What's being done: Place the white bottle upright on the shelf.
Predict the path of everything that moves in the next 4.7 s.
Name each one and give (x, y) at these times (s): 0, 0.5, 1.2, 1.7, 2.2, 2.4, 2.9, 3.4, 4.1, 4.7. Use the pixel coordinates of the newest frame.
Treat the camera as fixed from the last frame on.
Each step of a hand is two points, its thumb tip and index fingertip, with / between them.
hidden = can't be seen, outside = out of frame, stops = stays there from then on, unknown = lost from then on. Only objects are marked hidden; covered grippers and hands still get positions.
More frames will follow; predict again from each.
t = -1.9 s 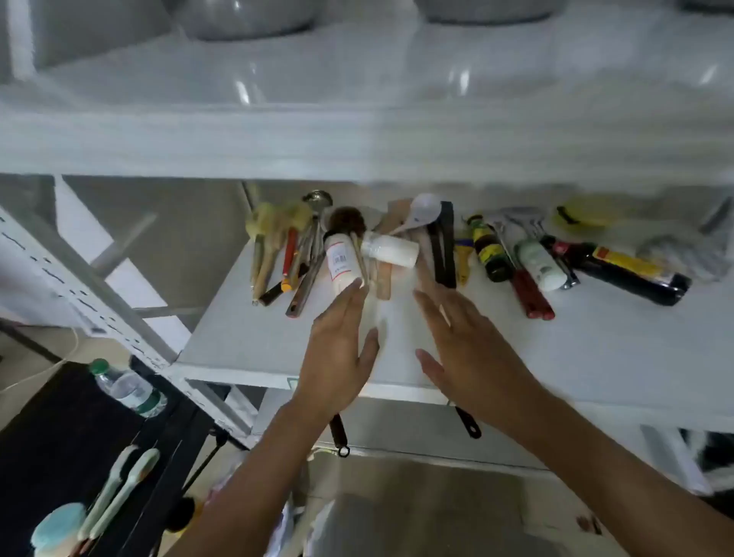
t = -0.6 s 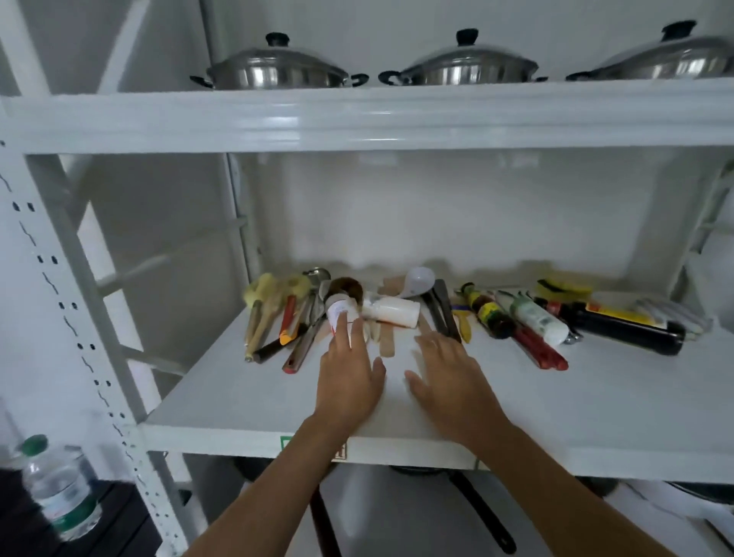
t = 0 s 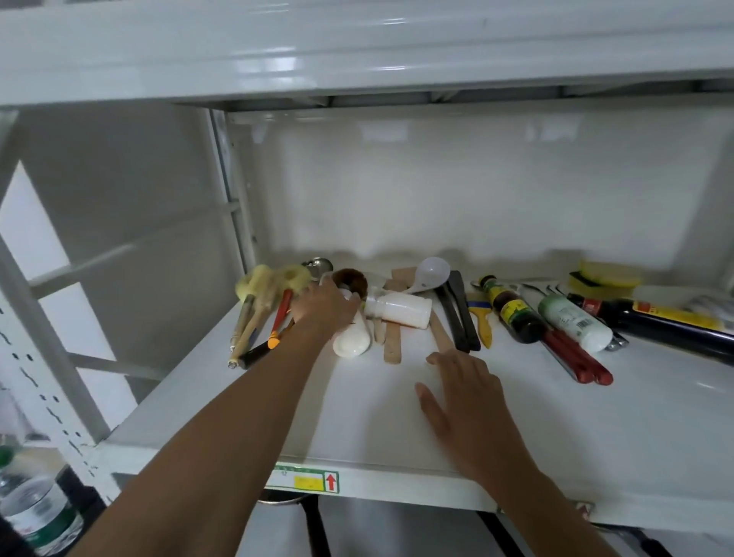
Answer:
white jar with red label and black lid: (351, 331) (357, 340) (364, 365) (370, 368) (369, 372) (371, 368) (370, 361) stops
small white bottle with orange label: (399, 308) (399, 308) (399, 308) (399, 308) (399, 308) (399, 308) (399, 308) (399, 308) (399, 308) (411, 333)
left hand: (354, 293)/(325, 278) (365, 303)/(328, 279) (367, 331)/(356, 304) (362, 337)/(365, 317) (379, 345)/(363, 326) (379, 341)/(364, 323) (379, 341)/(370, 316) (368, 322)/(371, 310) (342, 318)/(370, 308) (344, 316)/(372, 312)
right hand: (421, 383)/(428, 364) (421, 385)/(428, 371) (428, 400)/(421, 363) (352, 407)/(375, 356) (350, 422)/(370, 369) (357, 414)/(373, 367) (361, 399)/(377, 363) (358, 402)/(377, 363) (416, 349)/(401, 335) (388, 320)/(393, 302)

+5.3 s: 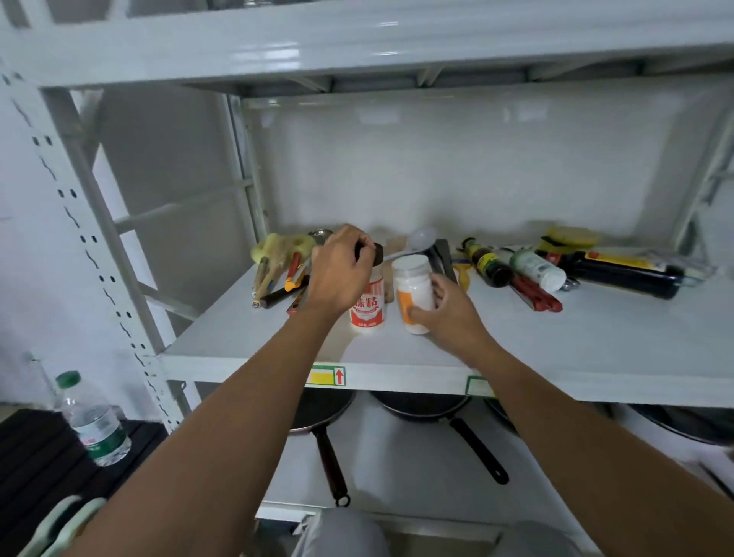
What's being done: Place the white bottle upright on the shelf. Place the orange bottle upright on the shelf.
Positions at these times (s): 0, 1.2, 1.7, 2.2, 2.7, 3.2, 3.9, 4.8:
small white bottle with orange label: (414, 293) (435, 292) (431, 291) stops
sauce bottle with yellow cap and yellow-green label: (486, 263) (486, 263) (486, 263) (486, 263) (486, 263) (486, 263) (486, 263) (474, 252)
left hand: (366, 246)/(371, 252) (424, 328)/(415, 294) (423, 323)/(411, 295) (423, 322)/(405, 293) (423, 324)/(405, 294) (423, 326)/(402, 294) (422, 326)/(401, 294) (419, 333)/(423, 336)
right hand: (404, 310)/(413, 284) (425, 319)/(438, 288) (424, 318)/(433, 284) (426, 320)/(429, 289) (425, 317)/(429, 288) (424, 318)/(435, 291) (423, 318)/(438, 286) (482, 269)/(490, 252)

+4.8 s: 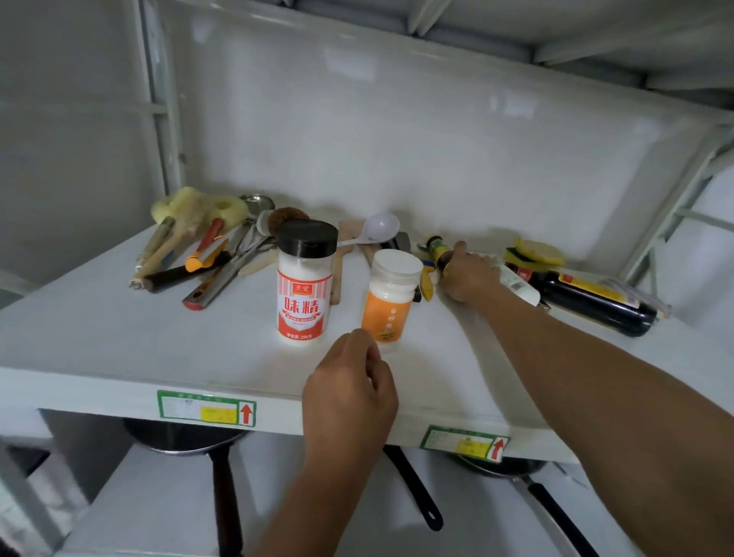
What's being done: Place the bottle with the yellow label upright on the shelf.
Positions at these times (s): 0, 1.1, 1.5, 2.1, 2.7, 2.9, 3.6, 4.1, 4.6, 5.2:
sauce bottle with yellow cap and yellow-green label: (442, 254) (479, 294) (483, 290) (476, 290) stops
left hand: (370, 359)/(377, 367) (394, 372)/(401, 388) (445, 378)/(457, 363) (443, 370)/(454, 341) (439, 367)/(444, 337) (445, 366)/(446, 332) (454, 359)/(446, 331) (453, 360)/(444, 340) (454, 358)/(445, 340) (441, 353)/(446, 344)
right hand: (449, 276)/(459, 257) (447, 330)/(472, 283) (439, 347)/(460, 306) (440, 348)/(460, 308) (435, 353)/(450, 320) (437, 351)/(452, 320) (437, 354)/(452, 322) (436, 355)/(452, 319) (435, 357)/(452, 319) (435, 356)/(457, 310)

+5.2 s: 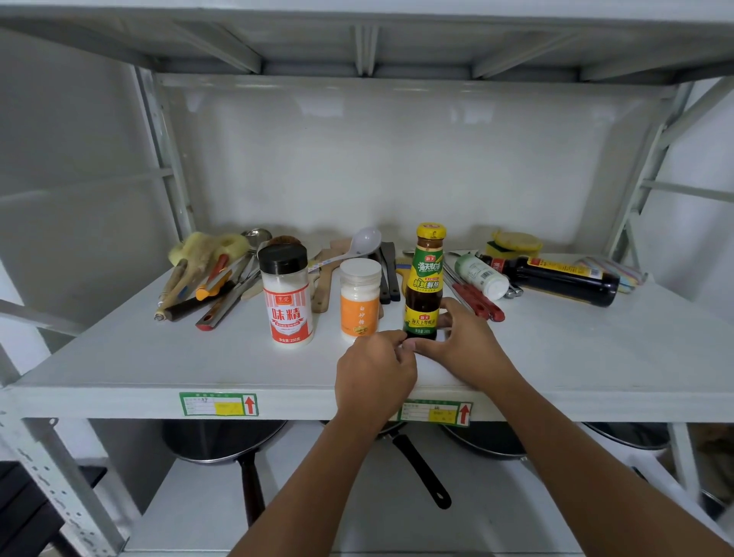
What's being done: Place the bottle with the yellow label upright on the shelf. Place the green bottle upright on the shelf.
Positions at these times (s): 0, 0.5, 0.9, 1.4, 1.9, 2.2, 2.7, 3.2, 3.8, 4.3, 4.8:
green and white shaker bottle: (482, 277) (482, 277) (476, 277) (473, 272) (528, 274) (530, 319) (507, 318) (505, 313) (492, 311) (489, 311) (486, 311)
left hand: (403, 338)/(411, 331) (402, 341)/(405, 326) (395, 342)/(399, 337) (409, 345)/(404, 353) (403, 353)/(402, 366) (405, 352)/(405, 364) (403, 350)/(410, 361) (403, 353)/(411, 361) (493, 370)/(471, 316) (488, 366)/(463, 319) (480, 363)/(461, 319)
right hand: (405, 343)/(424, 303) (405, 350)/(419, 311) (501, 296)/(491, 279) (476, 280)/(490, 278) (535, 289)/(534, 288) (506, 317)/(501, 312) (480, 332)/(494, 292) (494, 332)/(498, 307) (484, 352)/(486, 319) stops

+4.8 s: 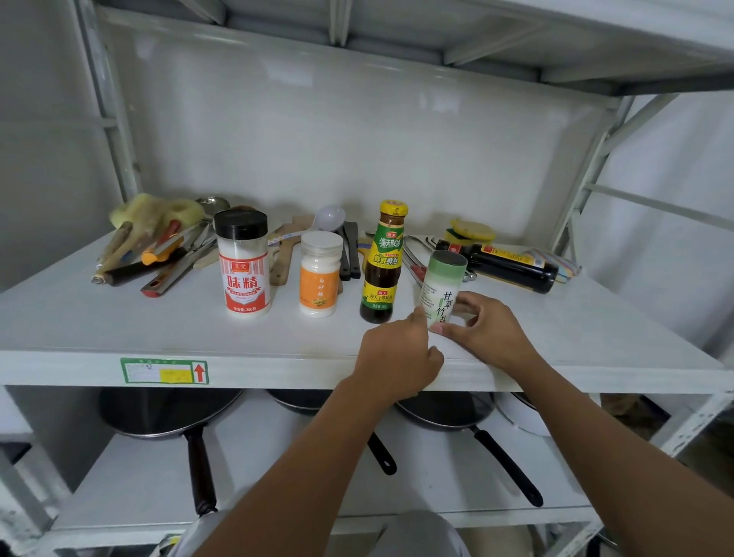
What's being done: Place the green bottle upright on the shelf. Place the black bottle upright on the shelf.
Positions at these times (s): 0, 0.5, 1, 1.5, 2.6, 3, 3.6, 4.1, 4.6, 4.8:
tall black soy sauce bottle: (506, 265) (506, 265) (506, 265) (506, 265) (506, 265) (506, 265) (488, 258) (503, 254) (533, 265) (535, 264)
left hand: (432, 337)/(417, 295) (432, 336)/(417, 295) (431, 339)/(421, 297) (431, 338)/(420, 301) (437, 337)/(425, 305) (433, 345)/(428, 344) (434, 343)/(427, 343) (434, 347)/(429, 347) (433, 348)/(432, 348) (433, 350)/(436, 351)
right hand: (432, 326)/(440, 295) (431, 325)/(439, 293) (432, 326)/(439, 294) (431, 325)/(438, 293) (433, 324)/(438, 293) (470, 316)/(465, 287) (487, 279)/(498, 257) (499, 276)/(516, 257) (516, 273)/(537, 255) (513, 272)/(545, 255)

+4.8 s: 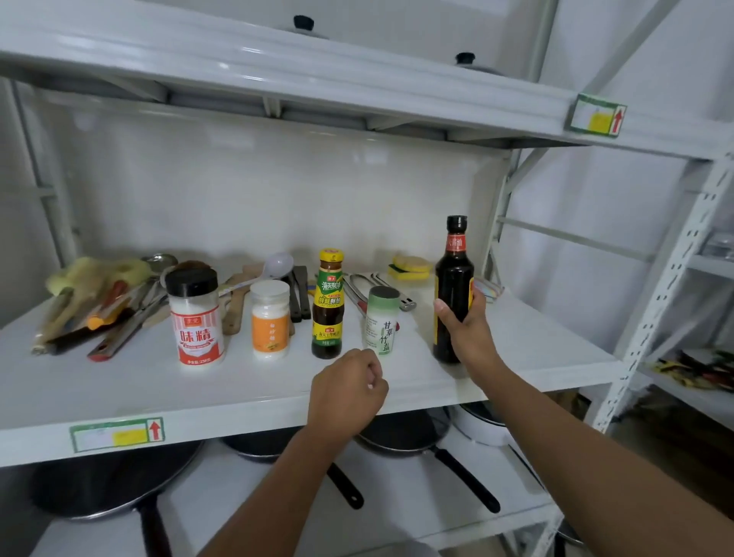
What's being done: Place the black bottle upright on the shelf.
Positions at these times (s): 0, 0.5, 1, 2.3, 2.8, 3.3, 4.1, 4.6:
left hand: (378, 376)/(380, 376) (442, 366)/(446, 342) (441, 356)/(435, 333) (432, 348)/(433, 337) (432, 347)/(436, 336) (428, 344)/(430, 338) (427, 344)/(431, 336) (430, 358)/(427, 335)
right hand: (438, 300)/(463, 283) (441, 320)/(449, 312) (453, 324)/(445, 318) (425, 346)/(441, 320) (427, 345)/(442, 320) (425, 345)/(437, 318) (424, 344)/(435, 318) (427, 349)/(455, 311)

